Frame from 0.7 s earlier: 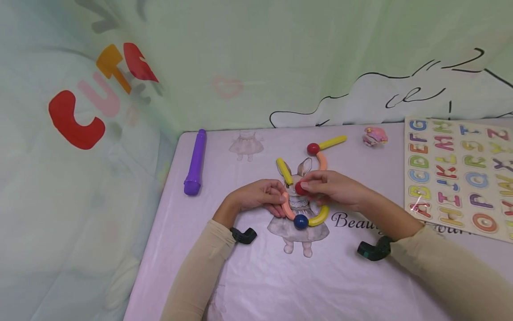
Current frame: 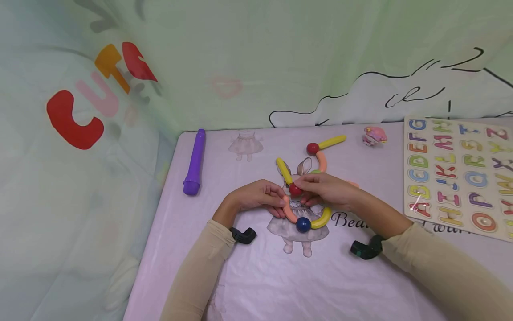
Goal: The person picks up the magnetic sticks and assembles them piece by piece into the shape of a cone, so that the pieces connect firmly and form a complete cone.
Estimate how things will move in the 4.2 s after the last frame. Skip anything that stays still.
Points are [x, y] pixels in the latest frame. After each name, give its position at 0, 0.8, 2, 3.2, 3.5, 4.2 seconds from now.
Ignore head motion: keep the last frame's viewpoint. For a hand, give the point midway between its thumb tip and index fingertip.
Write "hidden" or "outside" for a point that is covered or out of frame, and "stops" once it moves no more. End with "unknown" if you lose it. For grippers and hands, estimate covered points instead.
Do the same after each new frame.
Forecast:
pink and yellow curved magnetic sticks joined by blue ball: [303, 225] [303, 225] [304, 233] stops
red magnetic ball: [295, 189] [291, 191] [289, 196] stops
right hand: [304, 186] [300, 188] [304, 197] [329, 212] [334, 212] [334, 200]

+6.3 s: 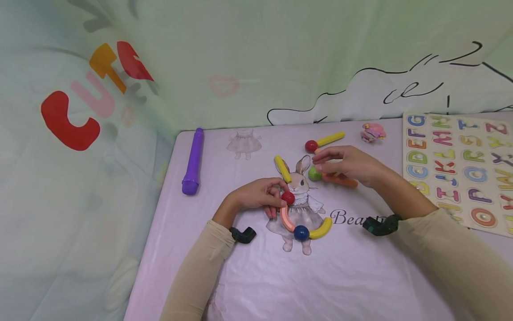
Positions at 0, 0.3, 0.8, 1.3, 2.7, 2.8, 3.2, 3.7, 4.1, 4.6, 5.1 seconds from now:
curved pink magnetic stick: [321, 160] [321, 160] [321, 160] [322, 159] [329, 159] [329, 159] [330, 158] [332, 158] [332, 157] [337, 153] [341, 153]
straight pink magnetic stick with green ball: [334, 179] [334, 179] [334, 179] [334, 179] [342, 180] [342, 180] [341, 181] [338, 183] [336, 184] [369, 153] [369, 153]
right hand: [326, 164] [328, 159] [330, 151] [330, 156] [334, 152] [333, 152] [333, 154] [335, 159] [335, 166] [337, 163] [341, 163]

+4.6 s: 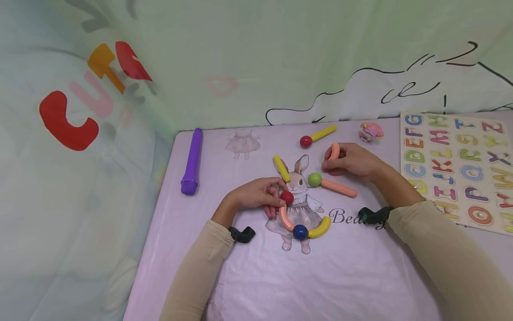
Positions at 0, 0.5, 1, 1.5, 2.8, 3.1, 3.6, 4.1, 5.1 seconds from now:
curved pink magnetic stick: [335, 152] [340, 152] [333, 182] [331, 187] [316, 189] [312, 190] [309, 190] [307, 190] [305, 189]
right hand: [335, 162] [339, 163] [337, 195] [333, 199] [321, 190] [317, 191] stops

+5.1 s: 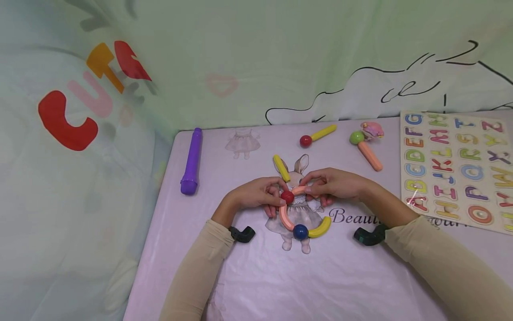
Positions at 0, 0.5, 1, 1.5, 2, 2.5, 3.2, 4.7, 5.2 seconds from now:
pink and yellow curved magnetic sticks joined by blue ball: [300, 232] [301, 232] [303, 233] [308, 241] [313, 241] [312, 239] [322, 217] [326, 213] [326, 213]
red magnetic ball: [287, 197] [286, 197] [286, 199] [283, 210] [283, 215] [278, 218] [284, 219] [290, 220] [290, 220]
curved pink magnetic stick: [305, 189] [302, 189] [302, 188] [297, 194] [284, 194] [276, 196] [280, 199] [285, 200] [285, 200]
left hand: [298, 199] [297, 199] [297, 201] [304, 197] [296, 198] [288, 202] [292, 204] [299, 199] [299, 199]
right hand: [314, 190] [319, 190] [319, 188] [313, 193] [325, 194] [331, 215] [319, 193] [322, 174] [316, 145]

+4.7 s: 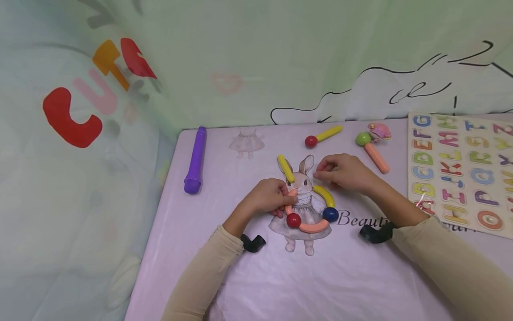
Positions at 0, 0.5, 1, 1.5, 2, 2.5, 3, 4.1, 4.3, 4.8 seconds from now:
red magnetic ball: [311, 142] [311, 142] [302, 126] [302, 132] [306, 138] [311, 140] [316, 145] [314, 157] [311, 171] [310, 178]
straight yellow magnetic stick: [329, 133] [329, 133] [313, 126] [312, 130] [317, 138] hidden hidden [331, 139] stops
right hand: [327, 175] [322, 146] [314, 128] [313, 135] [313, 142] [319, 141] [321, 144] [320, 162] [317, 174] [316, 180]

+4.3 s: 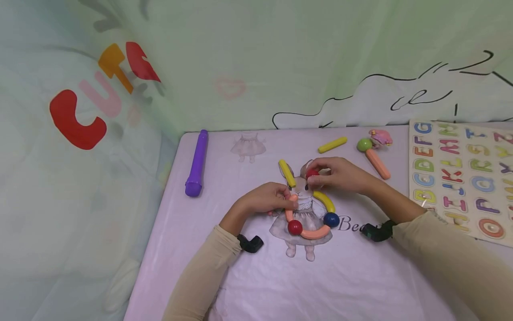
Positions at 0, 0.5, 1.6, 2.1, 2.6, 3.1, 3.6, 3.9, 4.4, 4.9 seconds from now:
red magnetic ball: [313, 176] [311, 183] [307, 190] stops
right hand: [319, 179] [317, 185] [314, 193] [313, 194] [314, 193] [329, 186] [339, 199] [340, 202] stops

